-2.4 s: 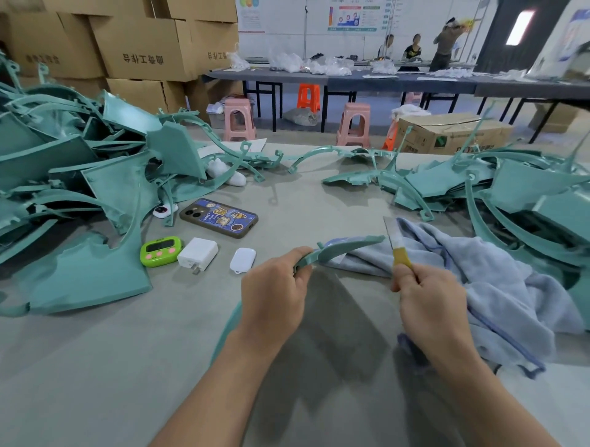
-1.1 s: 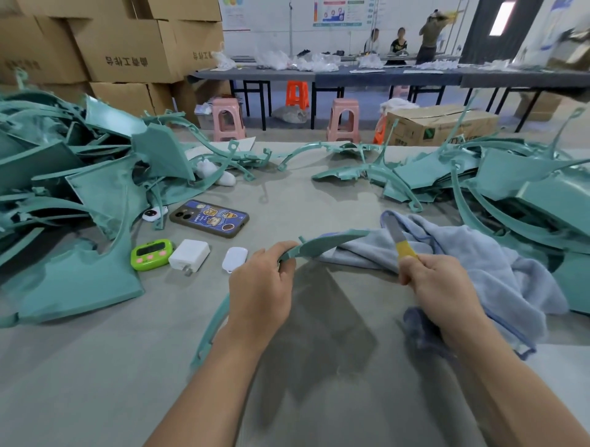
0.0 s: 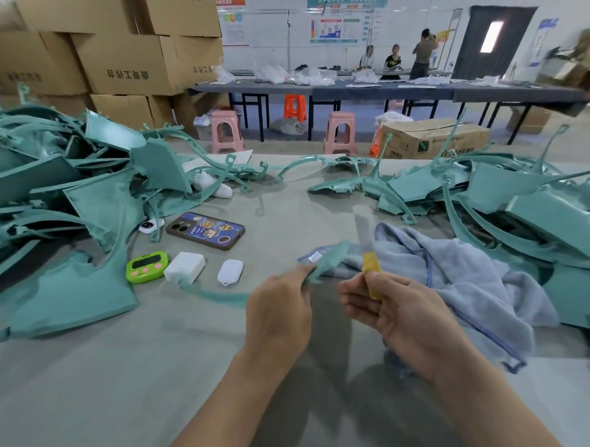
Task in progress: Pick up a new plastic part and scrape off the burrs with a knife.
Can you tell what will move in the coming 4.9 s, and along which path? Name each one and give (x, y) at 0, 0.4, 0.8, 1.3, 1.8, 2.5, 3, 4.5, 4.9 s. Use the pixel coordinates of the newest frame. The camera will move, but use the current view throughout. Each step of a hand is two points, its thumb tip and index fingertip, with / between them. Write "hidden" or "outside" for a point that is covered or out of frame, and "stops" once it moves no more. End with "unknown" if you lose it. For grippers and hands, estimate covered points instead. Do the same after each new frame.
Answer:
teal plastic part with curved arm: (323, 265) (319, 265) (321, 263) (315, 259) (318, 262) (354, 267) (334, 263) (300, 265) (301, 269)
yellow-handled knife: (370, 261) (345, 272) (358, 264) (380, 260) (352, 263) (409, 249) (366, 263) (392, 261) (392, 261)
left hand: (304, 284)/(310, 263) (312, 270)/(309, 268) (310, 270)/(309, 268) (300, 266)/(298, 275) (307, 268)/(301, 278) (326, 274)/(323, 244) (322, 290)/(322, 283) (262, 291)/(265, 288) (264, 294)/(265, 288)
right hand: (363, 274)/(349, 286) (342, 283)/(343, 310) (354, 277)/(349, 299) (374, 273)/(368, 293) (349, 280)/(348, 303) (389, 261)/(378, 264) (355, 279)/(348, 297) (398, 258)/(405, 298) (397, 257)/(391, 295)

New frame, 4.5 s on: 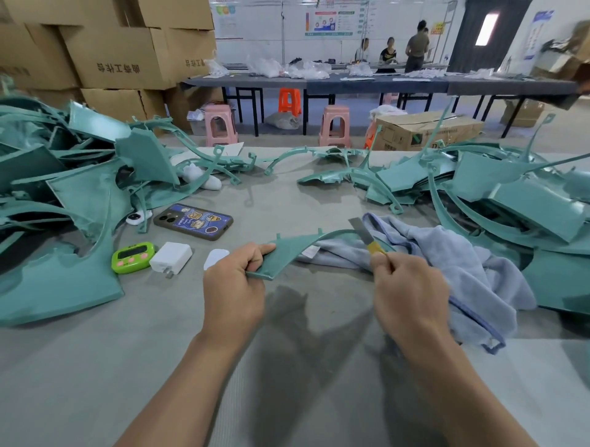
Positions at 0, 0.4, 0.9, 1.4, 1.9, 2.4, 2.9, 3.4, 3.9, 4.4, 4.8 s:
teal plastic part with curved arm: (283, 253) (284, 257) (279, 256) (267, 251) (268, 260) (265, 258) (266, 258) (284, 276) (289, 281) (285, 287) (283, 289)
yellow-handled knife: (373, 247) (374, 247) (361, 246) (395, 243) (376, 254) (394, 266) (376, 249) (365, 242) (356, 247) (367, 242) (404, 230)
left hand: (246, 278)/(247, 275) (247, 281)/(248, 275) (245, 278)/(246, 276) (237, 274)/(241, 276) (241, 277)/(252, 278) (234, 279)/(234, 278) (235, 281)/(241, 277) (272, 282)/(279, 265) (270, 293)/(285, 271) (262, 298)/(278, 273) (260, 301)/(280, 281)
right hand: (379, 244)/(386, 282) (379, 243)/(373, 281) (364, 249)/(355, 282) (393, 246)/(377, 270) (378, 262)/(377, 290) (401, 260)/(403, 294) (379, 254)/(379, 288) (365, 248)/(365, 280) (356, 250)/(367, 276) (374, 246)/(383, 276) (409, 237)/(408, 267)

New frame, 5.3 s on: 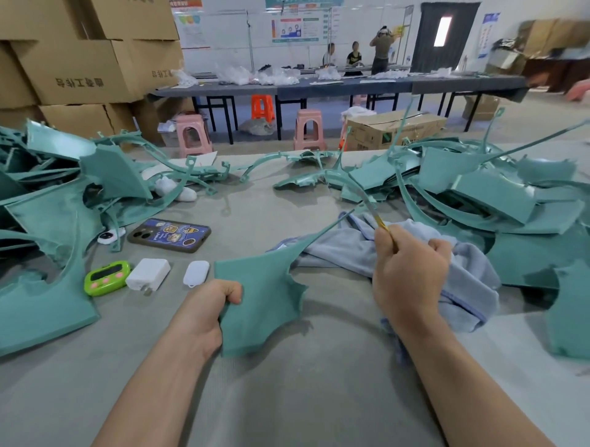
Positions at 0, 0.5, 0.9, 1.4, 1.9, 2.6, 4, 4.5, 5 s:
teal plastic part with curved arm: (260, 295) (258, 297) (256, 297) (255, 296) (255, 299) (242, 263) (240, 243) (245, 262) (252, 265)
yellow-handled knife: (382, 224) (377, 226) (401, 225) (380, 239) (368, 227) (361, 236) (393, 232) (268, 299) (291, 269)
left hand: (238, 309)/(260, 289) (236, 309)/(257, 289) (234, 310)/(255, 287) (233, 310)/(254, 287) (233, 310)/(251, 289) (235, 280)/(232, 259) (233, 259)/(231, 249) (227, 275)/(226, 280) (239, 280)/(232, 286)
right hand: (387, 229)/(384, 256) (386, 233)/(387, 263) (403, 232)/(400, 263) (381, 243)/(380, 269) (369, 237)/(372, 266) (361, 242)/(365, 271) (388, 245)/(384, 261) (273, 310)/(296, 321) (292, 279)/(312, 306)

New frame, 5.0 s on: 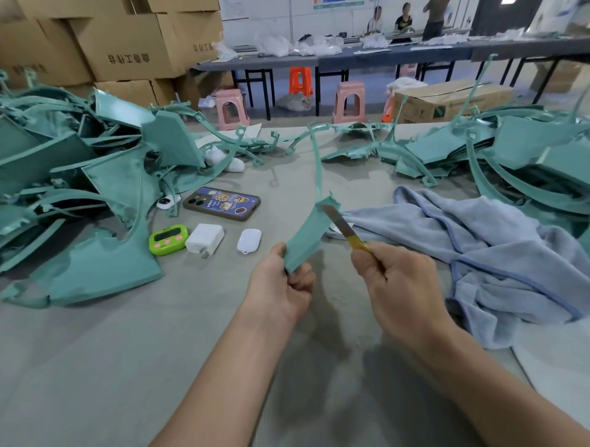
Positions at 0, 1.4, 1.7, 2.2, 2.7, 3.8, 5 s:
teal plastic part with curved arm: (309, 235) (318, 239) (356, 211) (336, 222) (327, 211) (347, 222) (375, 245)
yellow-handled knife: (353, 240) (333, 258) (432, 193) (425, 206) (401, 221) (411, 213) (397, 283)
left hand: (294, 250)/(290, 254) (304, 231)/(317, 246) (309, 229)/(283, 203) (321, 232)/(322, 221) (309, 229)/(310, 224) (326, 233)/(323, 239) (337, 251)/(363, 235)
right hand: (354, 251)/(376, 279) (337, 265)/(323, 267) (415, 203)/(405, 216) (413, 218)/(395, 240) (397, 226)/(386, 257) (408, 220)/(390, 249) (442, 207)/(421, 246)

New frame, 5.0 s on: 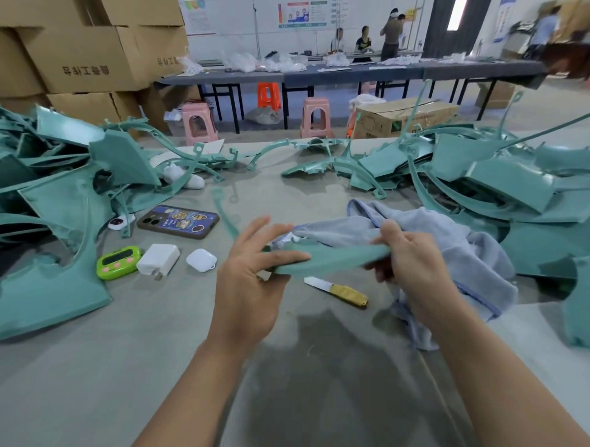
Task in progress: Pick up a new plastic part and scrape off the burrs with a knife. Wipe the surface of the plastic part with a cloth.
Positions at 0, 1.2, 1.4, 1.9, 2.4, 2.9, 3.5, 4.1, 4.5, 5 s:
teal plastic part with curved arm: (323, 258) (267, 233) (279, 230) (274, 233) (292, 235) (266, 228) (261, 237) (295, 244) (301, 236) (244, 240)
light blue cloth: (450, 253) (432, 258) (362, 272) (350, 266) (359, 264) (264, 270) (258, 221) (321, 223) (328, 216) (285, 206)
left hand: (286, 266)/(307, 251) (269, 260)/(272, 234) (288, 279)/(294, 232) (289, 288)/(299, 228) (292, 290)/(307, 232) (280, 281)/(287, 254) (271, 266)/(288, 228) (283, 284)/(295, 221) (283, 277)/(299, 215) (267, 279)/(297, 237)
right hand: (382, 219)/(366, 256) (389, 232)/(396, 253) (340, 236)/(329, 235) (300, 263)/(294, 216) (323, 189)/(331, 196) (279, 263)/(269, 256) (269, 230)/(275, 231) (326, 188)/(332, 218) (336, 170)/(339, 204) (310, 202)/(299, 226)

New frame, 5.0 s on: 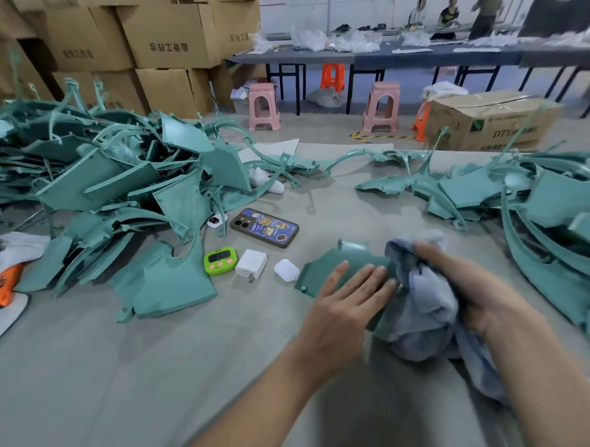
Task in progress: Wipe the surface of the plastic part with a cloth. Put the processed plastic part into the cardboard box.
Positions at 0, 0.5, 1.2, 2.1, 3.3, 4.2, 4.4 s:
teal plastic part with curved arm: (339, 272) (378, 253) (348, 230) (311, 264) (222, 284) outside hidden
light blue cloth: (429, 309) (432, 315) (434, 305) (452, 305) (445, 340) outside hidden
left hand: (358, 312)/(388, 279) (372, 270)/(385, 256) (358, 249)/(372, 240) (291, 263)/(299, 254) (188, 273)/(194, 260) outside unknown
right hand: (404, 248)/(391, 269) (421, 259)/(417, 261) (372, 263)/(358, 238) (475, 261)/(469, 252) (461, 302)/(434, 253) unknown

